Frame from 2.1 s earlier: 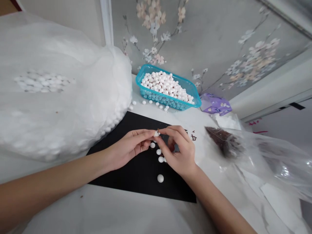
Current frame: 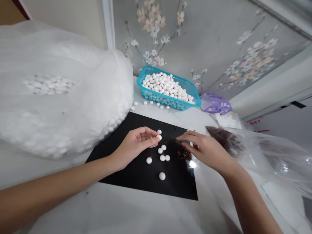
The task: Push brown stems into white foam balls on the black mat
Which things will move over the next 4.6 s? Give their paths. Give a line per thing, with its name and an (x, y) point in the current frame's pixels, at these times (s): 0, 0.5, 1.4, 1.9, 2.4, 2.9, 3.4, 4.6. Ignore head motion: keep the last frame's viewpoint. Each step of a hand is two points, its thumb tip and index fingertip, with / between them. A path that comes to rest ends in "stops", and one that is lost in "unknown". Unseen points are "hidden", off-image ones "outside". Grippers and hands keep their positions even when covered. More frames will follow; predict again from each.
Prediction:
white foam ball: (159, 137) (160, 136) (160, 136) (160, 136) (160, 137) (159, 140) (159, 144) (159, 144)
white foam ball: hidden hidden hidden hidden hidden hidden (163, 128) (158, 133)
small brown stem: hidden (172, 134) (161, 132) (161, 133) hidden hidden hidden hidden
left hand: (162, 139)/(160, 138) (162, 138)/(162, 135) (159, 136)/(159, 136) (159, 136)/(160, 136) (160, 137)/(161, 137) (168, 159)/(162, 154) (158, 134)/(159, 129) (157, 133)/(158, 130)
right hand: (185, 142)/(177, 140) (176, 135)/(174, 136) (161, 141)/(163, 134) (162, 140)/(163, 135) (162, 142)/(161, 138) (162, 109)/(162, 108) (165, 132)/(162, 129) (182, 140)/(178, 140)

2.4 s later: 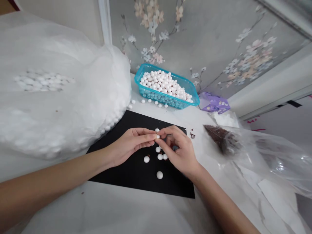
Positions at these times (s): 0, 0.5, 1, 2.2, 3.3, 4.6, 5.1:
white foam ball: hidden hidden (160, 127) (155, 132) (154, 129) (155, 134) (155, 134)
left hand: (157, 136)/(158, 136) (165, 158)/(159, 153) (155, 133)/(156, 128) (154, 132)/(156, 129) (152, 128)/(155, 131) (152, 128)/(154, 130) (156, 129)/(155, 132)
right hand: (159, 141)/(159, 137) (160, 108)/(160, 107) (162, 132)/(159, 128) (179, 139)/(176, 139) (158, 126)/(156, 127) (162, 122)/(164, 123) (184, 145)/(182, 143)

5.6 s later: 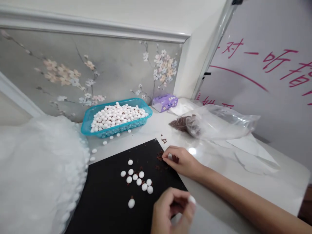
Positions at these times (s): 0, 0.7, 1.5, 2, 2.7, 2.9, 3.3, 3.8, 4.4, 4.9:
white foam ball: (143, 178) (171, 179) (170, 177) (170, 177) (170, 175) (171, 173) (168, 172) (165, 170) (166, 170) (161, 174)
white foam ball: hidden hidden hidden hidden hidden hidden hidden hidden (165, 139) (175, 145)
small brown stem: hidden hidden hidden (166, 155) (167, 162) (168, 164) (167, 167) hidden hidden hidden
right hand: (166, 159)/(163, 160) (168, 156)/(165, 151) (172, 156)/(169, 159) (169, 156)/(170, 154) (169, 163)/(169, 159) (172, 165)/(172, 162) (173, 169)/(175, 165) (171, 174)/(175, 167) (165, 142)/(168, 137) (157, 121)/(158, 119)

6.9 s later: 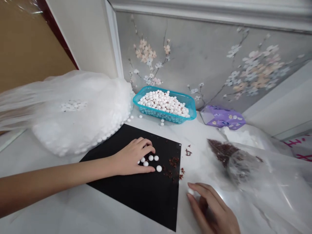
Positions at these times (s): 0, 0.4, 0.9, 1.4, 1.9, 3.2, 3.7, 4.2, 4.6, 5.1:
white foam ball: (191, 191) (190, 192) (190, 192) (189, 190) (189, 188) (190, 189) (196, 189) (143, 171) (125, 152) (130, 153)
left hand: (153, 170)/(155, 154) (150, 160)/(149, 158) (153, 159)/(152, 156) (170, 88)/(165, 88) (165, 82)/(165, 80) (167, 133)/(163, 127) (176, 138)/(179, 134) (145, 176)/(150, 172) (124, 151)/(130, 151) (131, 155)/(134, 149)
right hand: (192, 198)/(188, 188) (192, 198)/(187, 189) (192, 199)/(187, 189) (191, 196)/(186, 187) (189, 193)/(186, 185) (192, 194)/(186, 186) (196, 200)/(196, 194) (166, 182)/(162, 171) (135, 156)/(133, 158) (141, 155)/(137, 156)

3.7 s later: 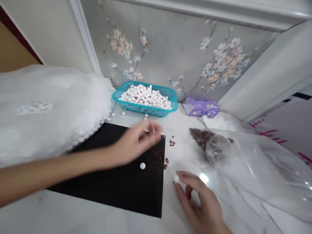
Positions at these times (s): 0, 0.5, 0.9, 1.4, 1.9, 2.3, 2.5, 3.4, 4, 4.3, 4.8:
white foam ball: (176, 178) (124, 170) (104, 154) (110, 154) (116, 157) (114, 156) (114, 156) (114, 155) hidden hidden hidden
white foam ball: hidden (146, 121) (146, 121) (146, 121) (146, 121) (146, 121) (146, 121) (146, 121) (116, 152) stops
left hand: (153, 132)/(158, 128) (125, 175)/(131, 170) (101, 153)/(110, 152) (109, 155)/(114, 150) (113, 157)/(119, 158) (112, 155)/(116, 157) (112, 155)/(116, 158) (116, 156)/(119, 155) (108, 152)/(117, 145) (113, 153)/(119, 149) (112, 151)/(118, 150)
right hand: (177, 189)/(176, 182) (147, 178)/(143, 167) (116, 157)/(114, 159) (121, 155)/(116, 156) (123, 153)/(119, 157) (122, 157)/(116, 156) (117, 161)/(115, 155) (136, 132)/(140, 130) (118, 150)/(116, 145) (124, 157)/(123, 149) (128, 146)/(125, 146)

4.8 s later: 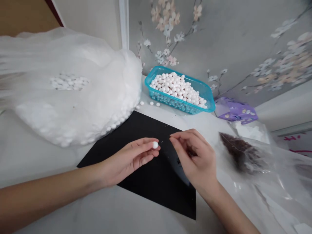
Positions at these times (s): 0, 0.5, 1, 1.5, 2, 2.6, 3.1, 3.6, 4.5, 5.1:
white foam ball: (155, 145) (157, 153) (155, 153) (153, 153) (158, 163) (156, 161) stops
white foam ball: (183, 136) (183, 136) (183, 136) (183, 136) (184, 135) (157, 152) (156, 152) (157, 149) (157, 154) (156, 155)
small brown stem: (170, 136) (158, 148) (157, 150) hidden hidden hidden hidden hidden hidden hidden
small brown stem: hidden hidden hidden hidden hidden hidden hidden (177, 136) (157, 149) hidden
left hand: (154, 143)/(157, 142) (157, 149)/(160, 156) (157, 149)/(153, 158) (155, 147)/(151, 159) (161, 166)/(157, 165) (158, 153)/(162, 149) (158, 152)/(158, 149) (158, 149)/(159, 146) (158, 152)/(156, 156) (159, 156)/(156, 155)
right hand: (173, 141)/(170, 140) (164, 151)/(160, 151) (161, 158)/(158, 152) (160, 157)/(156, 154) (185, 135)/(185, 131) (162, 157)/(158, 152) (199, 150)/(196, 149) (182, 140)/(179, 141) (162, 157)/(158, 152) (158, 140)/(158, 134)

